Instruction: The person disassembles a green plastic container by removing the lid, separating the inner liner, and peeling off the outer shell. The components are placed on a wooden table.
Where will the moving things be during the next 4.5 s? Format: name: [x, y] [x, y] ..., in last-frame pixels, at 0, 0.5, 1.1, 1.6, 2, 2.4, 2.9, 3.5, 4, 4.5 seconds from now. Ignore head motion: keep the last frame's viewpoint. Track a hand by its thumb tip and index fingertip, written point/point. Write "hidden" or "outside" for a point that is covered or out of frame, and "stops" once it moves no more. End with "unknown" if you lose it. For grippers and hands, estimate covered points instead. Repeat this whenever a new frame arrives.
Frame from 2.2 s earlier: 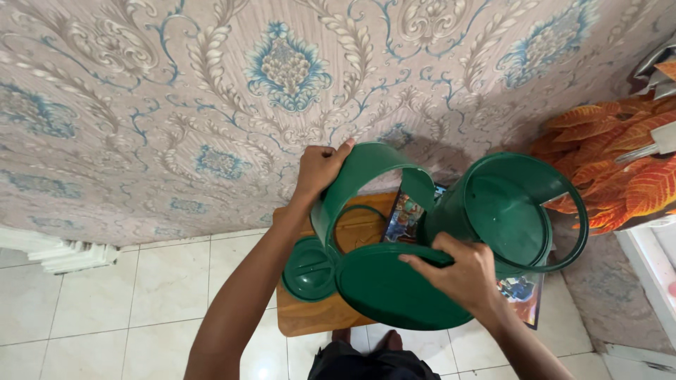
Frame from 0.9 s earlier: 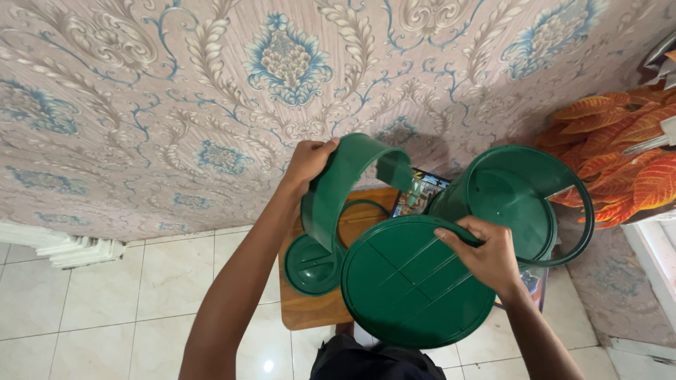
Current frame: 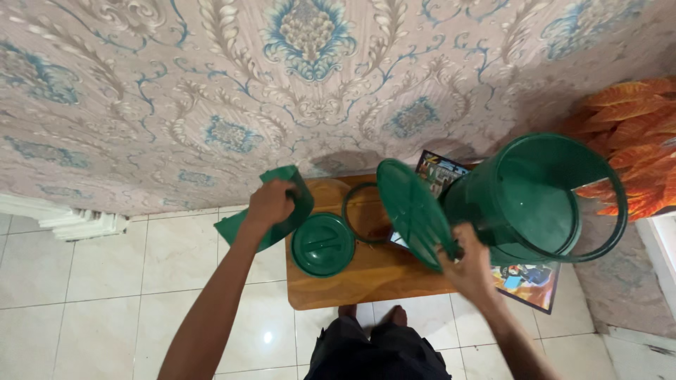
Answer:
green curved plastic panel: [281, 211] [267, 282] [281, 305] [292, 249] [318, 232] [357, 213] [372, 206] [392, 199] [383, 197] [400, 199]
round green plastic tray: [416, 215] [344, 247] [335, 274] [382, 287] [369, 286] [374, 281] [369, 274] stops
left hand: [289, 198]/[298, 194] [303, 241]/[289, 257] [298, 273]/[300, 278] [268, 270]/[272, 261] [313, 261]/[313, 248] [361, 237]/[356, 221] [368, 246]/[375, 229] [373, 239]/[382, 226] [368, 233]/[375, 224] [356, 247]/[360, 242]
right hand: [440, 246]/[452, 235] [379, 282]/[376, 280] [382, 284]/[377, 275] [418, 304]/[416, 294] [396, 299]/[397, 291] [395, 293]/[398, 284] [389, 283]/[396, 277] [391, 296]/[400, 292] [383, 293]/[387, 287] [377, 283]/[380, 272]

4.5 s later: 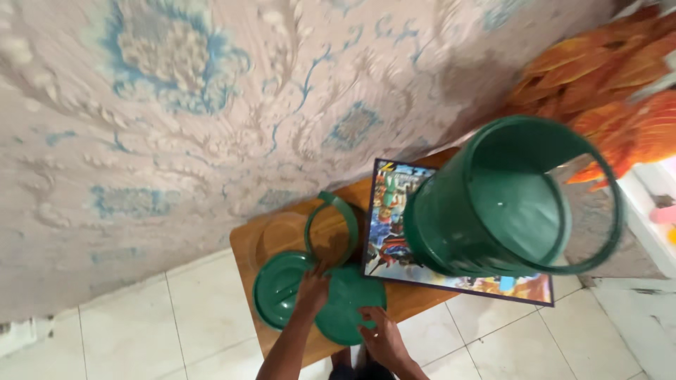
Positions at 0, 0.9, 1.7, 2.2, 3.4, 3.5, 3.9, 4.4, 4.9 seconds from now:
green plastic ring: [544, 195] [544, 195] [528, 197] [539, 202] [512, 195] [503, 196] [491, 205] [505, 206] [511, 209]
left hand: [327, 282]/[330, 274] [517, 297]/[473, 222] [502, 246]/[453, 215] [500, 250]/[452, 215] [476, 189]/[466, 153] [464, 185]/[457, 153] [449, 176]/[447, 151] [435, 175]/[433, 158] [471, 236]/[432, 201]
right hand: [361, 327]/[361, 311] [557, 307]/[551, 260] [511, 281]/[506, 259] [522, 283]/[513, 253] [616, 192]/[615, 176] [605, 195]/[608, 181] [604, 196]/[625, 181] [475, 257]/[477, 252] [456, 249]/[467, 271]

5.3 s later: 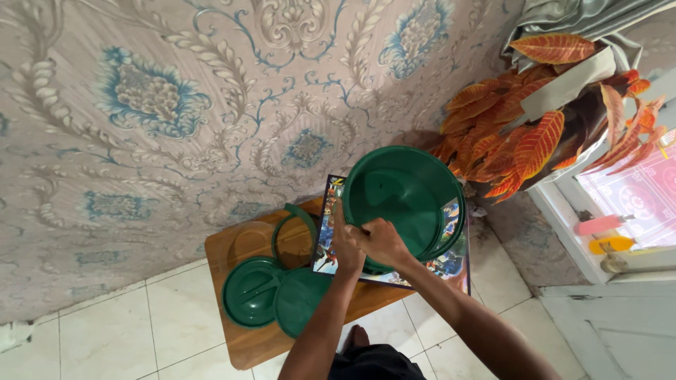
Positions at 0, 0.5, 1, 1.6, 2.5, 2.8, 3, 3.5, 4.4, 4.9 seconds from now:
green plastic ring: [404, 206] [404, 208] [404, 208] [402, 207] [403, 214] [411, 213] [411, 213] [385, 149] [422, 195] [413, 199]
left hand: [364, 222]/[338, 201] [361, 221]/[338, 202] [360, 222]/[339, 204] [360, 226]/[333, 208] [364, 231]/[338, 211] [364, 229]/[341, 209] [367, 229]/[342, 209] [340, 229]/[321, 216] [347, 233]/[334, 220] [367, 243]/[344, 214]
right hand: [349, 229]/[360, 244] [350, 232]/[362, 244] [351, 234]/[365, 244] [351, 250]/[364, 245] [358, 253]/[349, 227] [348, 241]/[368, 257] [346, 234]/[371, 255] [377, 140]/[388, 178] [382, 252]/[371, 242] [378, 258]/[377, 250]

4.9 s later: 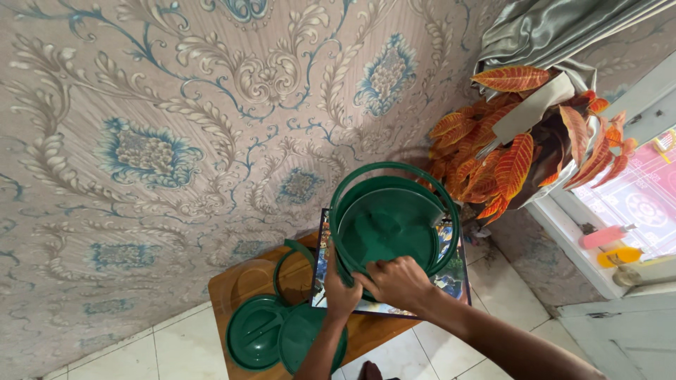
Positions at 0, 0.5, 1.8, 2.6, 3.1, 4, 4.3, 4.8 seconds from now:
green plastic ring: [395, 223] [377, 226] [323, 261] [270, 321] [277, 293] [288, 289] [290, 283] [290, 283]
left hand: [357, 268]/[334, 242] [305, 211]/[318, 208] [247, 253]/[261, 248] [215, 346]/[212, 331] [244, 320]/[242, 313] [273, 306]/[272, 316] [265, 265]/[262, 265] [335, 305]/[328, 278]
right hand: [366, 280]/[366, 273] [355, 298]/[367, 288] [373, 219]/[367, 236] [314, 316]/[313, 310] [330, 352]/[333, 342] [355, 379]/[353, 377] [359, 358]/[353, 357] [424, 220]/[425, 211]

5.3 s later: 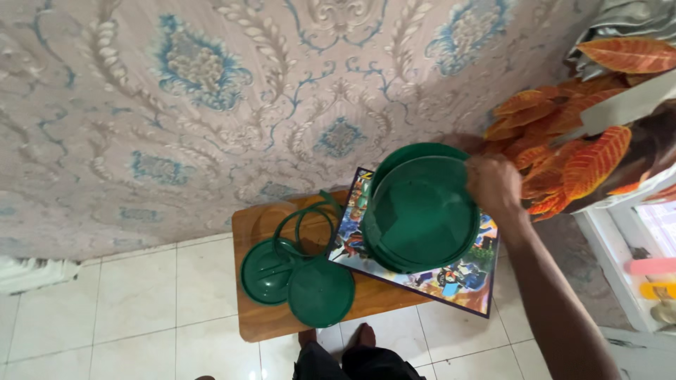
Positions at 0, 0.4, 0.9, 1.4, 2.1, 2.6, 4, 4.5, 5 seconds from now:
clear curved plastic panel: [410, 166] [364, 187] [257, 205] [290, 212] [286, 213] [286, 208] hidden hidden hidden
green curved plastic panel: [412, 153] [412, 153] [412, 153] [412, 153] [412, 153] [412, 153] [423, 152] stops
round green plastic tray: [423, 217] [423, 217] [423, 217] [423, 217] [423, 217] [423, 217] [432, 204] [436, 205] [439, 203]
left hand: [370, 342]/[364, 285] [318, 239]/[300, 193] [240, 221]/[240, 220] [262, 233]/[265, 228] [265, 234]/[262, 224] [287, 228]/[285, 214] [396, 224]/[368, 209] [407, 228]/[370, 211] [398, 243]/[380, 217]
right hand: [472, 166]/[469, 164] [419, 176]/[414, 169] [293, 188]/[286, 182] [305, 248]/[306, 238] [303, 265]/[304, 258] [300, 267]/[306, 266] [382, 229]/[385, 221] [384, 218]/[403, 214] [388, 216]/[406, 215]

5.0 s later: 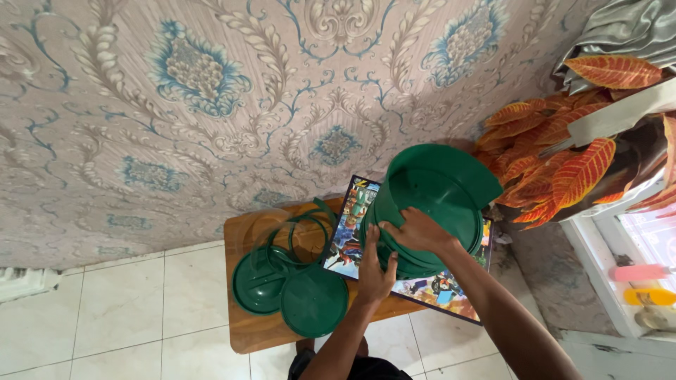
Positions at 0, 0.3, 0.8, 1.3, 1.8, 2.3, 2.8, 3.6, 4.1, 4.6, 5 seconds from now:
green curved plastic panel: [423, 161] [429, 158] [452, 148] [467, 172] [410, 158] [318, 203] [371, 203] [331, 290] [321, 282] [336, 234] [336, 227]
round green plastic tray: [433, 213] [436, 211] [458, 214] [467, 237] [436, 223] [401, 227] [408, 241] [407, 277] [439, 257] [439, 226] [440, 218]
left hand: [394, 252]/[376, 227] [390, 252]/[377, 227] [389, 248]/[375, 228] [381, 215]/[379, 200] [361, 222]/[364, 218] [308, 242]/[314, 225] [306, 238]/[279, 185] [374, 242]/[382, 222] [327, 222]/[328, 199] [375, 163]/[369, 143] [386, 154]/[384, 124]
right hand: [384, 226]/[401, 225] [386, 219]/[394, 215] [426, 183]/[429, 174] [416, 263]/[434, 261] [392, 288]/[407, 270] [455, 223]/[447, 223] [428, 241]/[432, 234] [409, 231]/[411, 223] [488, 196]/[486, 195] [490, 182]/[491, 176] [498, 172]/[499, 172]

